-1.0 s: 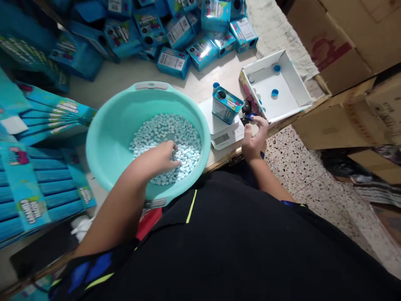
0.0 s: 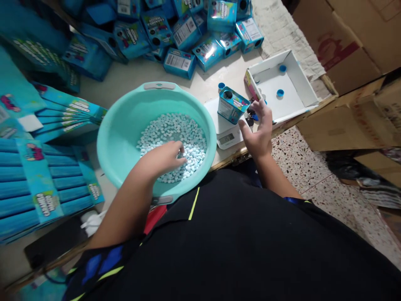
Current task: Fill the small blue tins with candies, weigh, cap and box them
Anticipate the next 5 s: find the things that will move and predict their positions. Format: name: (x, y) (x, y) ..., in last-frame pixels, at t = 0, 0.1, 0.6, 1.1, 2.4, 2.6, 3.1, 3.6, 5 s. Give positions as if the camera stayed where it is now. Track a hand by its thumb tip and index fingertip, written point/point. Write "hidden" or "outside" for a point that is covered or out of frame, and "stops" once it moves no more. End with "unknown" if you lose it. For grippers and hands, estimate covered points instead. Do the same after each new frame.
small blue candy tin: (232, 106) (232, 106) (198, 122) (224, 102) (228, 106) stops
left hand: (185, 159)/(182, 154) (186, 155)/(181, 146) (183, 150)/(180, 141) (185, 159)/(183, 152) (182, 160)/(177, 162) (181, 160)/(177, 162) (182, 161)/(177, 164) (185, 131)/(182, 132) (166, 160)/(162, 159)
right hand: (238, 123)/(254, 99) (230, 120)/(243, 93) (202, 132)/(189, 120) (218, 119)/(224, 94) (256, 123)/(254, 117) (254, 123)/(254, 117) (254, 122)/(252, 119) stops

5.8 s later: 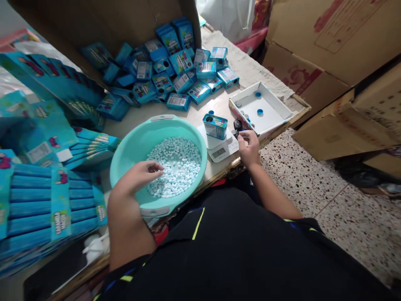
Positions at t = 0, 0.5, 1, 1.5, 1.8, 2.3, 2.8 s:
small blue candy tin: (216, 126) (216, 126) (216, 126) (216, 126) (216, 126) (216, 126) (212, 137)
left hand: (165, 173)/(162, 173) (205, 123)/(201, 122) (201, 121)/(200, 114) (195, 174)/(187, 169) (192, 173)/(187, 171) (192, 172)/(187, 168) (195, 174)/(169, 152)
right hand: (240, 137)/(239, 135) (241, 137)/(240, 135) (243, 137)/(249, 126) (242, 139)/(245, 128) (242, 139)/(245, 129) (227, 144)/(237, 125) (213, 144)/(215, 127)

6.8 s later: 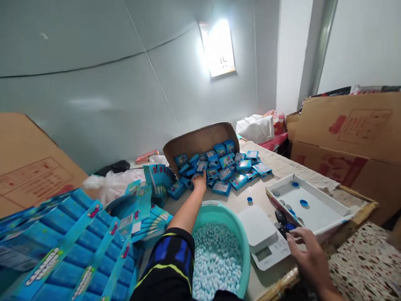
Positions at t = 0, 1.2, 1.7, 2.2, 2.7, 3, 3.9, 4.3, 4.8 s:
small blue candy tin: (198, 177) (195, 235) (197, 251) (192, 260) (173, 247) (178, 242) (190, 243) (193, 244) (198, 244)
right hand: (288, 237)/(290, 235) (207, 252)/(206, 231) (205, 256)/(199, 230) (210, 246)/(203, 218) (198, 267)/(200, 248) outside/(191, 298) (219, 276)/(217, 242) outside/(224, 285) outside

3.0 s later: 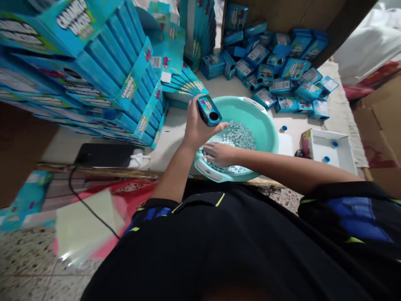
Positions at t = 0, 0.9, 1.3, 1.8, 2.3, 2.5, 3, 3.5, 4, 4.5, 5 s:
small blue candy tin: (209, 111) (219, 120) (220, 122) (224, 124) (225, 130) (235, 137) (238, 143) stops
handful of pale blue candies: hidden hidden hidden hidden (250, 134) (258, 131) (251, 126) (250, 131) (247, 131) (247, 131) (243, 135)
left hand: (225, 127)/(205, 99) (231, 134)/(218, 106) (229, 136)/(217, 110) (232, 140)/(222, 113) (232, 144)/(230, 120) (241, 150)/(238, 124) (245, 157)/(242, 132) (246, 152)/(242, 128) (245, 152)/(243, 131) (244, 154)/(244, 131) (246, 155)/(245, 135)
right hand: (202, 160)/(199, 152) (227, 153)/(232, 134) (221, 173)/(225, 158) (225, 177)/(224, 166) (241, 134)/(237, 135) (255, 111)/(243, 114) (226, 127)/(229, 110) (229, 129)/(233, 109) (240, 122)/(241, 103) (259, 117)/(247, 117) (265, 118)/(247, 132)

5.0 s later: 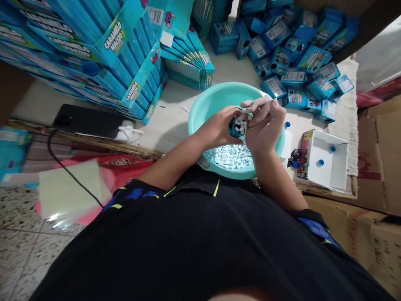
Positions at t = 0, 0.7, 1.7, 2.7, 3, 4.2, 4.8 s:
small blue candy tin: (237, 127) (234, 123) (227, 112) (217, 104) (220, 108) (238, 132) (239, 133)
left hand: (242, 144)/(244, 121) (239, 138)/(237, 127) (237, 126)/(233, 99) (232, 110)/(222, 96) (233, 115)/(224, 101) (243, 151)/(249, 112) (245, 148)/(248, 126)
right hand: (271, 102)/(248, 118) (244, 109)/(236, 108) (237, 111)/(230, 108) (210, 161)/(212, 151) (203, 156)/(209, 158) (258, 102)/(249, 113) (254, 110)/(250, 123)

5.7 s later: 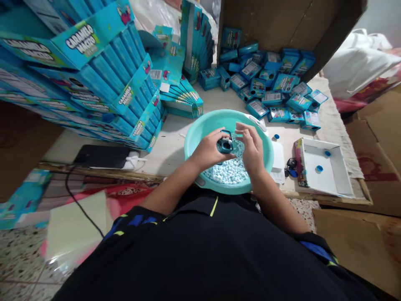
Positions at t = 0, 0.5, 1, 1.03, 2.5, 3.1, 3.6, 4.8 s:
small blue candy tin: (225, 143) (222, 136) (218, 133) (217, 133) (220, 141) (223, 144) (222, 143) (215, 134)
handful of pale blue candies: hidden hidden hidden hidden (236, 127) (232, 130) (225, 133) hidden
left hand: (236, 157)/(232, 141) (231, 149)/(227, 138) (229, 145)/(223, 135) (228, 144)/(223, 135) (231, 154)/(222, 122) (231, 155)/(230, 132) (232, 155)/(227, 135) (224, 145)/(216, 120)
right hand: (243, 131)/(233, 127) (237, 138)/(232, 138) (219, 182)/(219, 171) (219, 182)/(219, 171) (242, 114)/(239, 119) (245, 112)/(237, 124) (254, 108)/(233, 128) (218, 137)/(215, 137)

